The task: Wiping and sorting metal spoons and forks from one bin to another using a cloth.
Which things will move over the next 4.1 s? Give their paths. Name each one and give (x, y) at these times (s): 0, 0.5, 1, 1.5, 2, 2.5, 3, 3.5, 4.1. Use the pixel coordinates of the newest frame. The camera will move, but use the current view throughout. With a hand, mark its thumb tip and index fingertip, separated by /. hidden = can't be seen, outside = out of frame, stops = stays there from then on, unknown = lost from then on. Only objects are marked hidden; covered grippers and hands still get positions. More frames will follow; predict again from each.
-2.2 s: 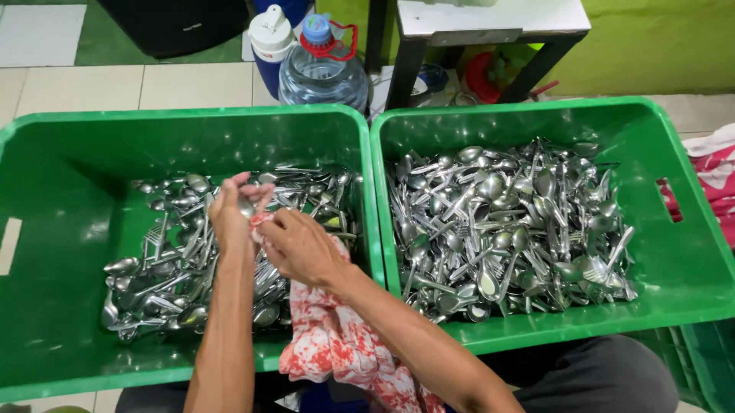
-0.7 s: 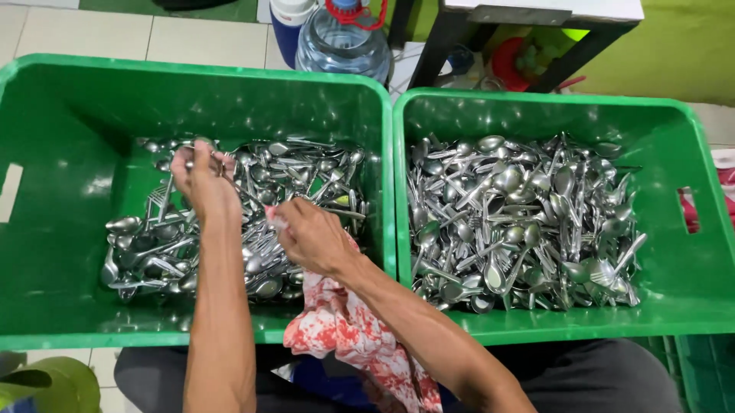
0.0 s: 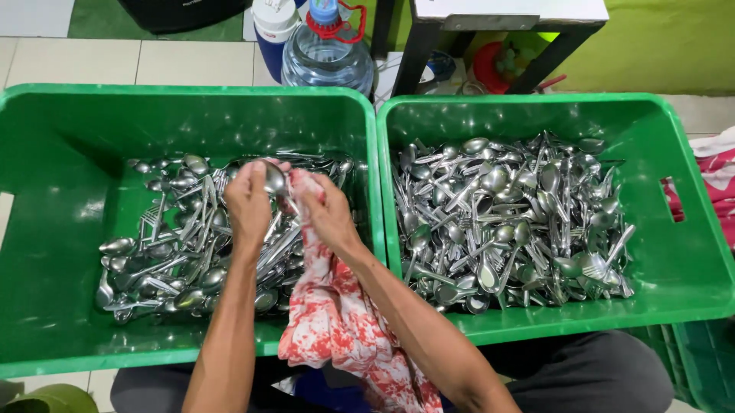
red and white patterned cloth: (339, 315) (341, 320) (340, 330) (336, 337) (328, 333) (333, 327) (340, 300) (340, 293) (339, 303)
metal spoon: (281, 189) (222, 189) (388, 200) (550, 212) stops
wide metal soup spoon: hidden hidden hidden hidden hidden (228, 167) (285, 156) (292, 176) (263, 183)
left hand: (258, 165)/(278, 164) (174, 170)/(180, 161) (247, 141)/(250, 132) (212, 183)/(216, 188) (226, 195)/(221, 197) (213, 179)/(209, 168) (269, 183)/(274, 187) (274, 187)/(284, 196) (251, 177)/(253, 183)
right hand: (294, 198)/(292, 180) (273, 247)/(279, 245) (288, 267)/(283, 251) (297, 263)/(291, 244) (292, 262)/(286, 244) (289, 243)/(285, 230) (302, 180)/(292, 160) (327, 152)/(325, 139) (285, 193)/(282, 176)

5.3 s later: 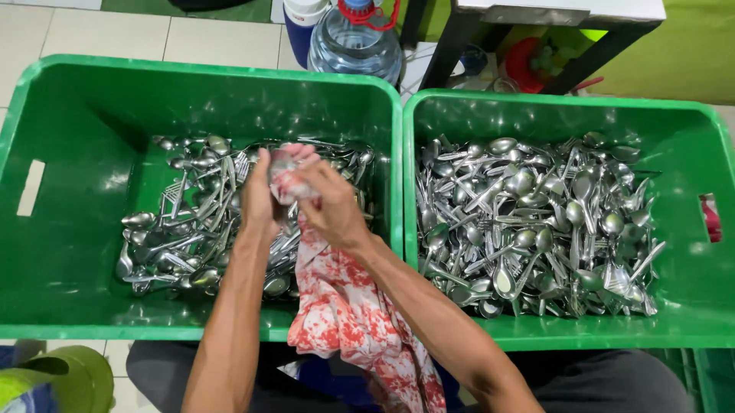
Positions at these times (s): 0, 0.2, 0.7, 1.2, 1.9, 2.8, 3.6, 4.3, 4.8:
red and white patterned cloth: (348, 304) (347, 313) (348, 326) (341, 317) (340, 327) (343, 327) (349, 316) (352, 307) (348, 315)
wide metal soup spoon: (283, 170) (291, 175) (264, 190) (251, 173) (278, 164) hidden hidden (289, 174) (241, 155)
left hand: (261, 151)/(299, 147) (278, 165)/(309, 164) (236, 166)/(264, 162) (222, 158)/(234, 141) (265, 165)/(274, 143) (296, 178)/(306, 153) (270, 153)/(294, 148) (273, 168)/(267, 165) (211, 162)/(213, 160)
right hand: (303, 197)/(289, 180) (291, 193)/(288, 187) (276, 228)/(275, 218) (273, 221)/(282, 217) (284, 200)/(277, 177) (310, 182)/(307, 184) (300, 186)/(294, 164) (318, 172)/(315, 159) (312, 211)/(314, 208)

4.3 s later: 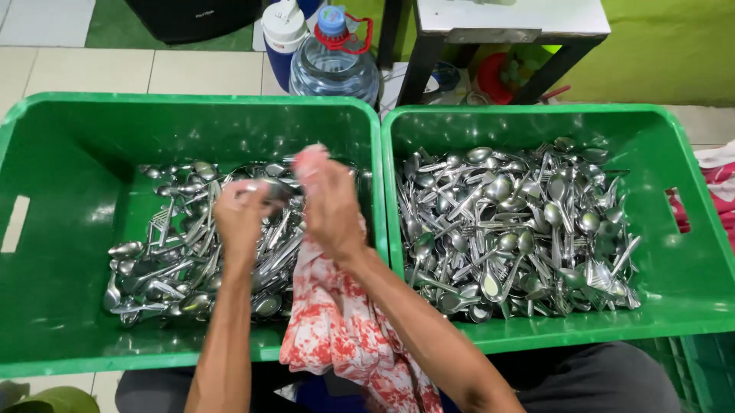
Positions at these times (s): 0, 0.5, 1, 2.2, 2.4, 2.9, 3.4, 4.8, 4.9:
red and white patterned cloth: (339, 315) (338, 325) (328, 293) (327, 289) (323, 290) (355, 299) (342, 310) (340, 321) (341, 317)
wide metal soup spoon: (273, 189) (225, 173) (601, 277) stops
metal fork: hidden hidden hidden hidden hidden hidden hidden (258, 203) (268, 179)
left hand: (257, 185)/(251, 182) (195, 181)/(197, 179) (309, 218)/(301, 206) (287, 193)/(284, 201) (281, 190)/(271, 197) (351, 256)/(344, 271) (184, 187)/(185, 195) (250, 215)/(256, 218) (257, 205)/(269, 210)
right hand: (300, 185)/(296, 174) (297, 224)/(300, 221) (311, 177)/(308, 157) (317, 175)/(315, 173) (296, 203)/(292, 190) (323, 170)/(324, 166) (313, 219)/(317, 211) (315, 209)/(317, 192) (328, 188)/(329, 167)

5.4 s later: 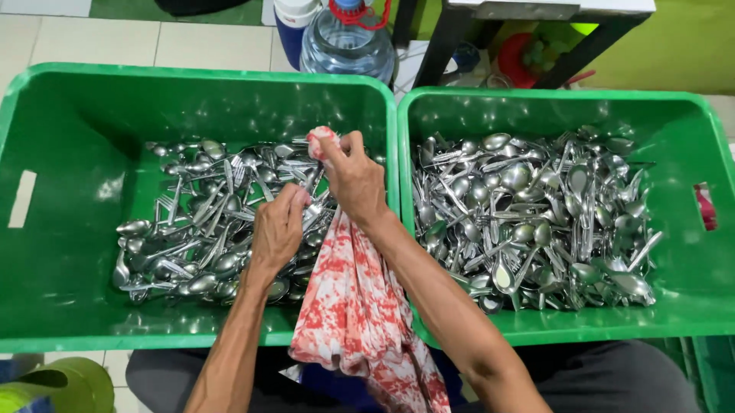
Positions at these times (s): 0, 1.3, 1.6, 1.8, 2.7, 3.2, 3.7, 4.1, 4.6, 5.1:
red and white patterned cloth: (354, 298) (355, 301) (354, 300) (356, 302) (360, 279) (355, 296) (352, 288) (357, 288) (354, 300) (355, 287)
metal fork: (315, 179) (312, 166) (309, 167) (309, 173) (308, 161) (316, 174) (321, 173) (321, 162) (322, 164) (316, 163)
left hand: (298, 193)/(307, 206) (293, 191)/(299, 206) (296, 193)/(302, 205) (296, 191)/(301, 205) (289, 190)/(297, 202) (294, 194)/(302, 208) (302, 200)/(313, 210) (290, 198)/(303, 208) (289, 192)/(302, 206) (282, 190)/(297, 202)
right hand: (329, 159)/(319, 139) (322, 174)/(313, 158) (325, 174)/(315, 161) (319, 174)/(312, 163) (369, 148)/(368, 129) (348, 160)/(340, 142) (337, 153)/(339, 139) (376, 147)/(379, 132) (318, 170)/(301, 158) (370, 151)/(372, 124)

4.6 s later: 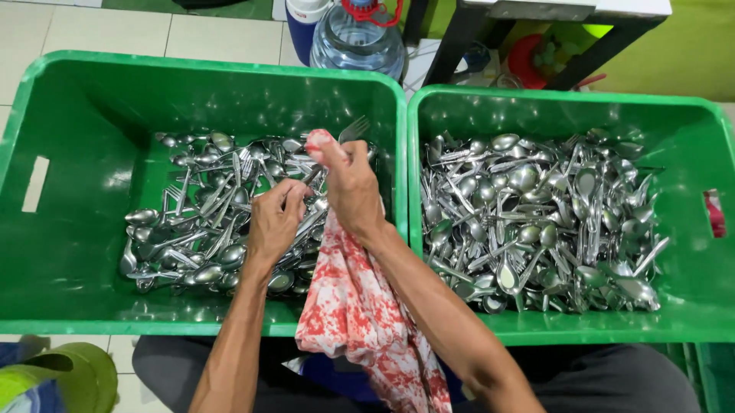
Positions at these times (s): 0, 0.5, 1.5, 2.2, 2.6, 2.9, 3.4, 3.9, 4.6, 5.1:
red and white patterned cloth: (356, 296) (357, 283) (354, 282) (356, 308) (354, 305) (359, 310) (354, 290) (355, 302) (357, 297) (355, 314)
metal fork: (328, 158) (322, 158) (329, 162) (292, 180) (283, 182) (270, 183) (365, 119) (321, 131) (329, 175) (318, 163)
left hand: (294, 186)/(306, 200) (287, 184)/(301, 197) (288, 191)/(298, 209) (288, 191)/(290, 201) (264, 180)/(264, 195) (252, 172)/(265, 181) (336, 233)/(332, 246) (307, 179)/(311, 170) (311, 200)/(324, 213) (296, 201)/(291, 193)
right hand: (324, 164)/(307, 152) (377, 147)/(379, 120) (364, 143)/(369, 130) (323, 180)/(306, 172) (334, 187)/(321, 177) (308, 213)/(303, 210) (336, 160)/(337, 155) (314, 182)/(321, 175) (346, 153)/(334, 144) (305, 191)/(293, 179)

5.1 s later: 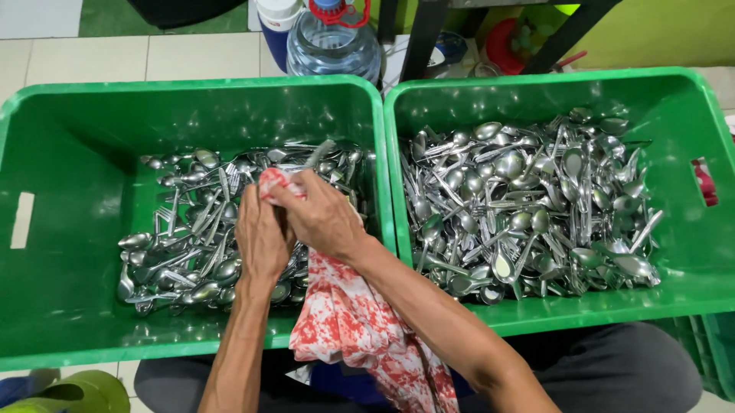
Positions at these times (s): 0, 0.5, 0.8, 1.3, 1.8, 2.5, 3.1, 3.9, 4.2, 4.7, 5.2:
red and white patterned cloth: (350, 315) (348, 293) (348, 291) (354, 313) (354, 298) (357, 289) (353, 286) (352, 287) (347, 280) (349, 286) (353, 295)
metal fork: (301, 170) (295, 189) (297, 178) (247, 162) hidden hidden hidden hidden hidden hidden hidden
metal spoon: hidden hidden hidden hidden hidden hidden hidden hidden hidden (271, 171) (300, 168)
left hand: (284, 209)/(277, 202) (275, 197)/(280, 200) (282, 199)/(292, 212) (247, 198)/(265, 194) (334, 227)/(322, 216) (251, 196)/(246, 202) (262, 191)/(255, 195) (287, 217)/(289, 214) (292, 199)/(284, 206) (267, 197)/(274, 206) (288, 195)/(295, 209)
right hand: (290, 199)/(276, 188) (350, 154)/(347, 135) (341, 154)/(332, 140) (317, 210)/(312, 189) (331, 165)/(330, 155) (331, 152)/(333, 162) (328, 150)/(330, 161) (341, 147)/(341, 148) (336, 149)/(336, 149) (337, 159)/(332, 141) (302, 184)/(297, 171)

